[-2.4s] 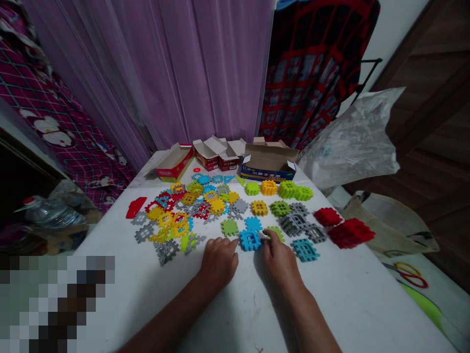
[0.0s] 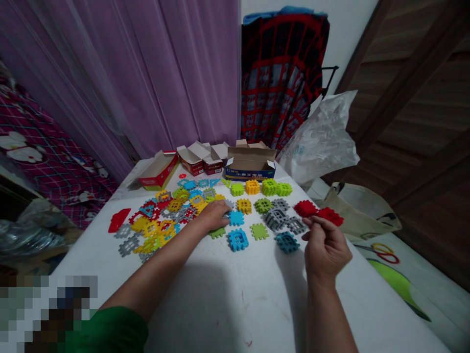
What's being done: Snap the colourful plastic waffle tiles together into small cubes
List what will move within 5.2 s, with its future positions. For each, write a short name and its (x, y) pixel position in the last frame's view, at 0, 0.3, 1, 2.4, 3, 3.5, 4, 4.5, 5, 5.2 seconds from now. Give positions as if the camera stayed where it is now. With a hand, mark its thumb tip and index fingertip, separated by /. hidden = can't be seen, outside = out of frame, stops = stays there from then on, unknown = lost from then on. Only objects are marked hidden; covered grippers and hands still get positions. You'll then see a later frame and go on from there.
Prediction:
solid light blue waffle tile: (236, 218) (228, 213) (226, 238) (228, 249) (229, 253) (236, 250) (189, 233) (196, 231) stops
left hand: (227, 221)/(231, 213) (219, 219)/(223, 210) (217, 248)/(219, 236) (223, 237)/(223, 253) (224, 241)/(221, 254) (228, 256)/(226, 254) (183, 229)/(176, 241) (190, 230)/(189, 236) (170, 218)/(170, 211) (177, 211)/(169, 204)
right hand: (315, 223)/(311, 217) (310, 222)/(306, 218) (253, 255)/(248, 251) (244, 261)/(239, 254) (243, 261)/(238, 253) (246, 259)/(243, 258) (252, 254)/(247, 251) (250, 258)/(247, 253) (244, 248)/(240, 244) (239, 250)/(235, 247)

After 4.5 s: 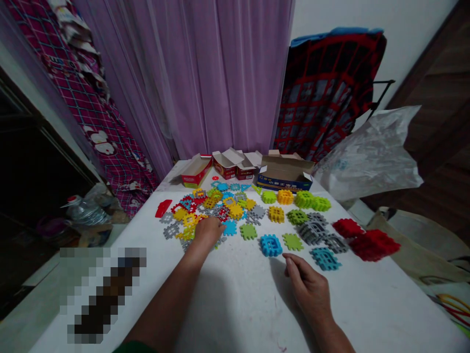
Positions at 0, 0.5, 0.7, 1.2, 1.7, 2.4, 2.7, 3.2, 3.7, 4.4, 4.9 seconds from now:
yellow open-centre waffle tile: (210, 203) (210, 203) (210, 203) (211, 199) (212, 200) (222, 209) (228, 213) (259, 244) (269, 238) (270, 242) (273, 243)
left hand: (223, 227)/(221, 232) (207, 212)/(206, 206) (212, 207)/(205, 200) (212, 205)/(206, 199) (213, 199)/(210, 202) (217, 207)/(223, 213) (222, 211)/(220, 217) (253, 235)/(255, 246) (262, 243)/(256, 241) (270, 248)/(263, 250) (271, 250)/(265, 251)
right hand: (287, 262)/(282, 257) (283, 250)/(277, 246) (277, 252)/(272, 248) (280, 253)/(273, 250) (279, 253)/(272, 250) (278, 253)/(272, 251) (278, 254)/(272, 251) (274, 244)/(268, 239) (276, 242)/(274, 246) (268, 250)/(266, 229) (273, 252)/(271, 230)

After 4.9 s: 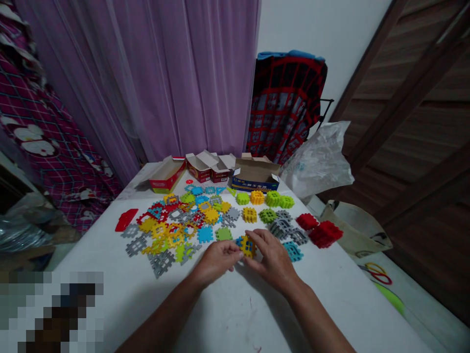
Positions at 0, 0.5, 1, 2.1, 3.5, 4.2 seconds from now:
yellow open-centre waffle tile: (247, 246) (242, 207) (250, 209) stops
left hand: (245, 253)/(239, 255) (242, 209)/(235, 216) (246, 213)/(240, 217) (246, 219)/(245, 206) stops
right hand: (247, 255)/(245, 233) (274, 252)/(268, 249) (275, 252)/(267, 247) stops

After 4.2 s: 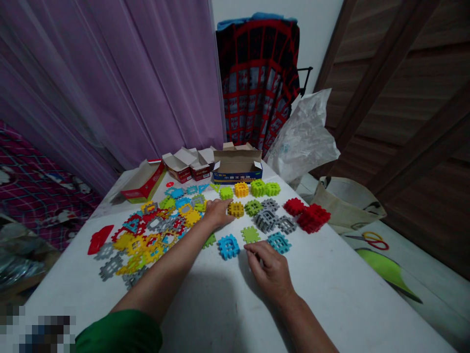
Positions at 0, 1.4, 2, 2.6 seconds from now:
left hand: (232, 218)/(232, 200) (230, 219)/(229, 200) (173, 231)/(179, 227) (157, 230)/(162, 224)
right hand: (252, 252)/(243, 250) (252, 252)/(243, 250) (246, 254)/(239, 252) (236, 240)/(234, 235)

